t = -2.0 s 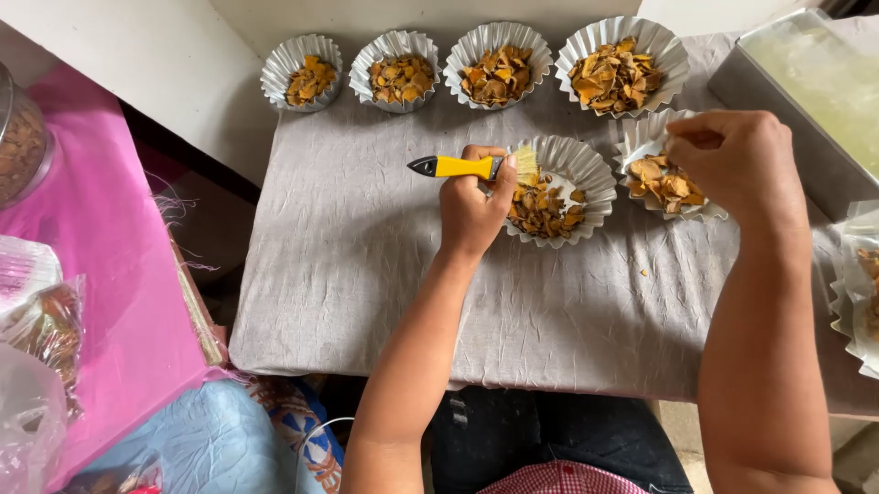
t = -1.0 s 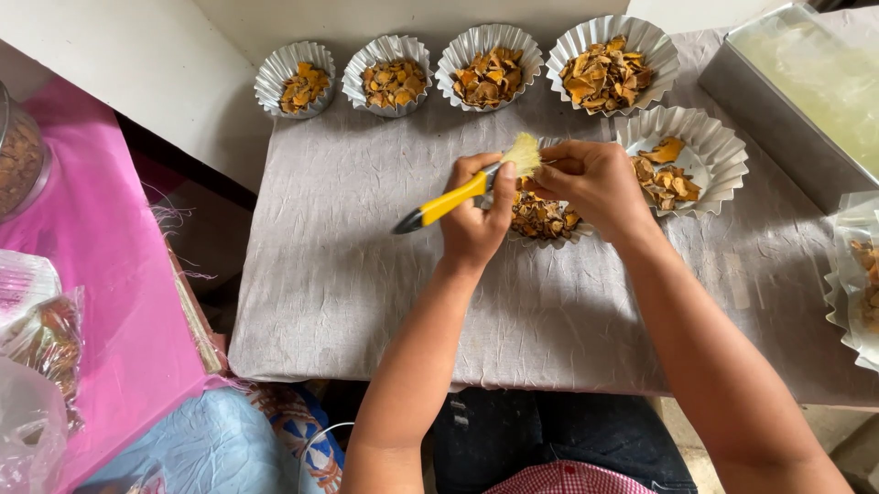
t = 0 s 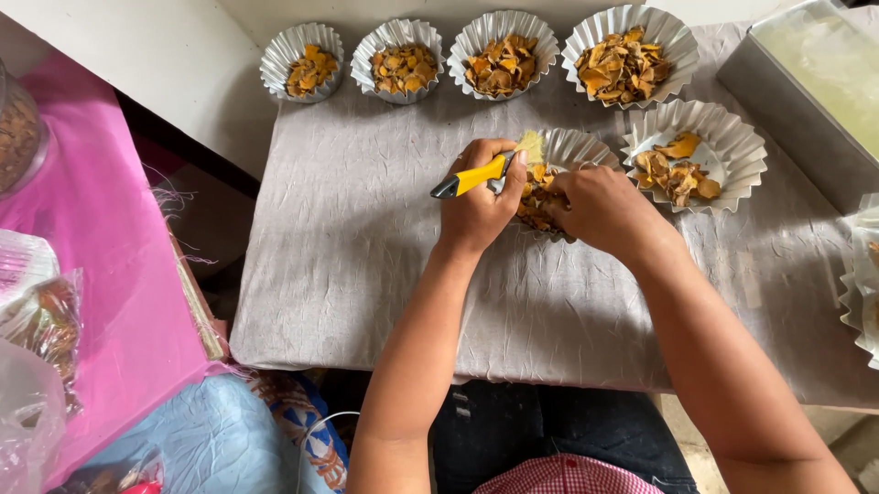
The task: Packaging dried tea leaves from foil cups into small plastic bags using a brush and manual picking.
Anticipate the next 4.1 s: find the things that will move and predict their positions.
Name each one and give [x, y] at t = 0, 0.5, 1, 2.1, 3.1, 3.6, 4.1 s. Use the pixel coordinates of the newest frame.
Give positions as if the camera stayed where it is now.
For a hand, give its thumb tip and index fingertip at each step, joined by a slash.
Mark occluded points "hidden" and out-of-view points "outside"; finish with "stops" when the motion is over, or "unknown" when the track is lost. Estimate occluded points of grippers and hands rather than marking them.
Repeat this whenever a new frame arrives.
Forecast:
yellow-handled brush: [486, 170] [492, 180] [486, 168] [511, 181] [481, 170] [501, 171] [484, 165]
left hand: [522, 154]/[513, 151] [541, 167]/[533, 159] [526, 159]/[517, 154] [550, 176]/[541, 171] [527, 156]/[520, 153] [550, 166]/[543, 161] [529, 157]/[520, 155]
right hand: [554, 215]/[555, 208] [577, 161]/[576, 153] [678, 154]/[672, 146] [665, 119]/[662, 108] [567, 184]/[569, 178] [591, 147]/[597, 140] [667, 135]/[662, 126]

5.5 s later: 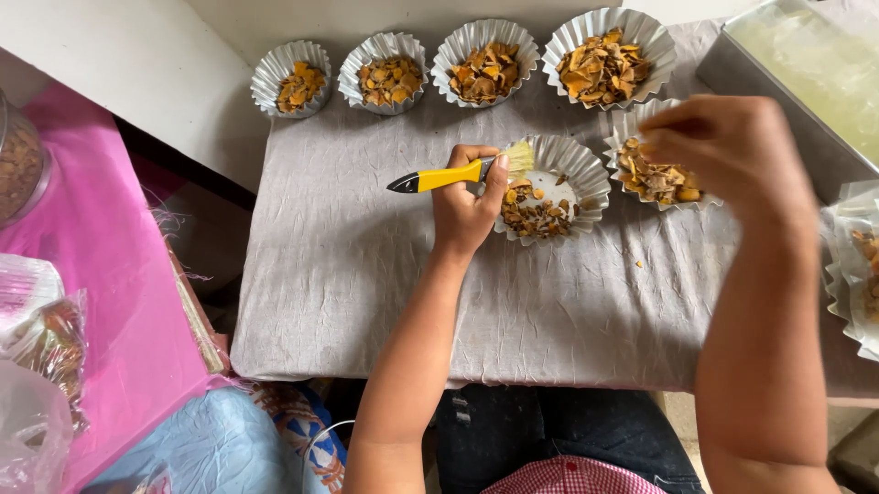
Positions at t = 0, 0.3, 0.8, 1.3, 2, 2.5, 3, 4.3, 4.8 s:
left hand: [502, 163]/[496, 159] [504, 158]/[496, 154] [500, 155]/[494, 153] [521, 171]/[514, 166] [496, 159]/[489, 159] [496, 156]/[491, 157] [497, 157]/[491, 157] [505, 164]/[498, 164] [504, 163]/[497, 163]
right hand: [645, 146]/[644, 128] [652, 140]/[636, 126] [531, 212]/[524, 199] [552, 161]/[544, 160] [652, 151]/[643, 132] [519, 220]/[526, 192] [546, 185]/[540, 177] [538, 215]/[542, 208] [533, 217]/[531, 208]

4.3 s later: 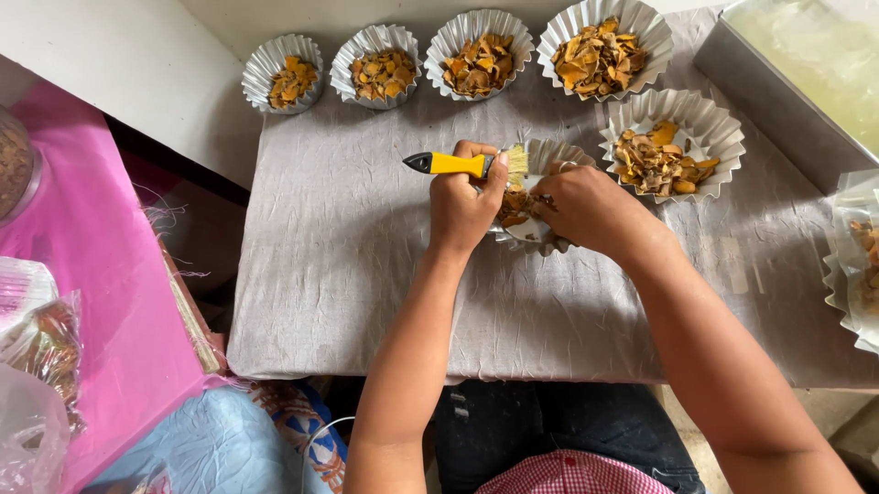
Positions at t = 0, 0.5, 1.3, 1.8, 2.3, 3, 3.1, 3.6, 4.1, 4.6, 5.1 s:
yellow-handled brush: [466, 165] [464, 164] [455, 166] [438, 160] [445, 161] [458, 175] [463, 181] [451, 164] [464, 163] stops
left hand: [501, 159]/[494, 159] [500, 159]/[493, 159] [500, 163]/[495, 167] [478, 148]/[476, 151] [484, 151]/[480, 153] [507, 166]/[501, 164] [517, 168]/[509, 164] [496, 156]/[488, 156] stops
right hand: [536, 211]/[540, 203] [530, 213]/[529, 203] [645, 147]/[646, 130] [554, 189]/[539, 172] [520, 221]/[520, 208] [557, 162]/[551, 157] [554, 163]/[550, 159] [645, 152]/[654, 138] [554, 238]/[559, 225] [549, 220]/[545, 211] [541, 211]/[532, 206]

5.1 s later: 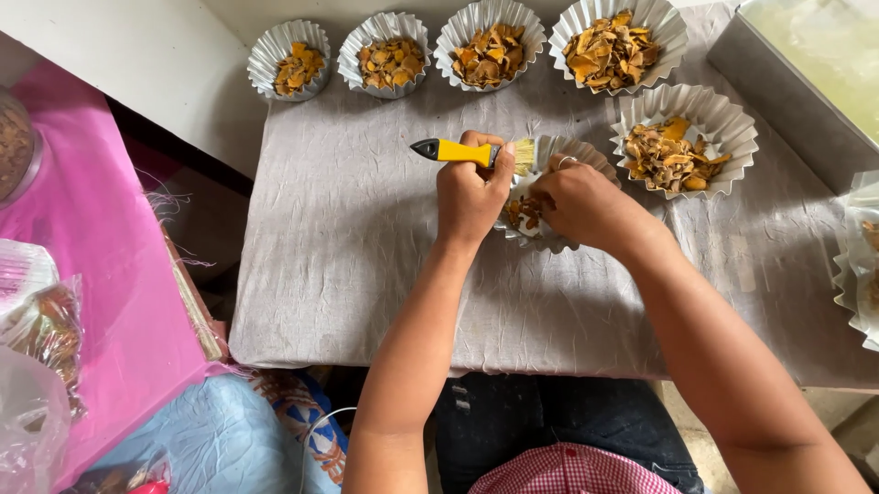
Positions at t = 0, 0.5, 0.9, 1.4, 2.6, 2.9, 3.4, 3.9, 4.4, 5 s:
yellow-handled brush: [472, 154] [469, 152] [468, 153] [468, 153] [463, 153] [452, 167] [454, 163] [463, 153] stops
right hand: [547, 206]/[537, 200] [552, 196]/[541, 187] [549, 199]/[537, 194] [521, 216]/[518, 207] [542, 171]/[536, 159] [553, 150]/[549, 143] [608, 131]/[602, 118] [609, 156]/[590, 127] [534, 184]/[527, 178] [522, 219]/[518, 197]

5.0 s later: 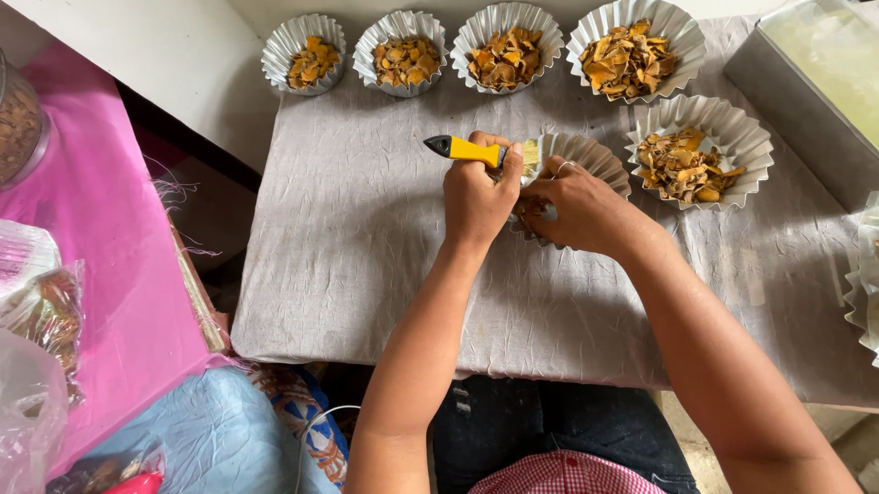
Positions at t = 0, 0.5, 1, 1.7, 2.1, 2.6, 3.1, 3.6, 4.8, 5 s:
yellow-handled brush: [481, 152] [481, 153] [481, 153] [479, 153] [465, 155] [478, 156] [482, 153] [478, 152] [468, 151] [460, 157]
right hand: [532, 224]/[529, 202] [535, 218]/[529, 202] [541, 213]/[536, 198] [535, 213]/[534, 210] [569, 147]/[569, 142] [693, 145]/[703, 139] [568, 228]/[566, 208] [565, 206]/[554, 200] [523, 208]/[526, 206] [551, 166]/[552, 167]

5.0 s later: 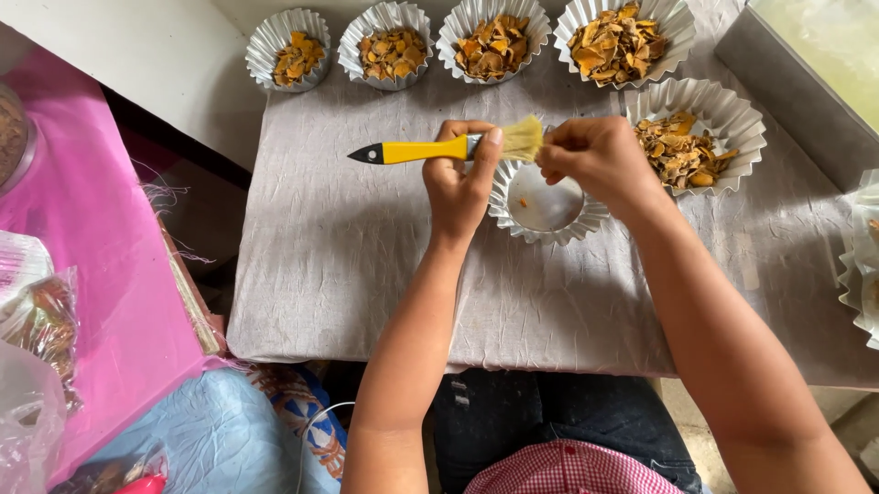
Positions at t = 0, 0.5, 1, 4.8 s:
yellow-handled brush: [446, 148] [447, 143] [442, 140] [424, 34]
left hand: [496, 134]/[494, 135] [494, 133]/[489, 140] [487, 129]/[483, 134] [383, 65]/[392, 39]
right hand: [540, 154]/[541, 156] [683, 130]/[678, 123] [537, 273]/[532, 230] [805, 277]/[814, 221]

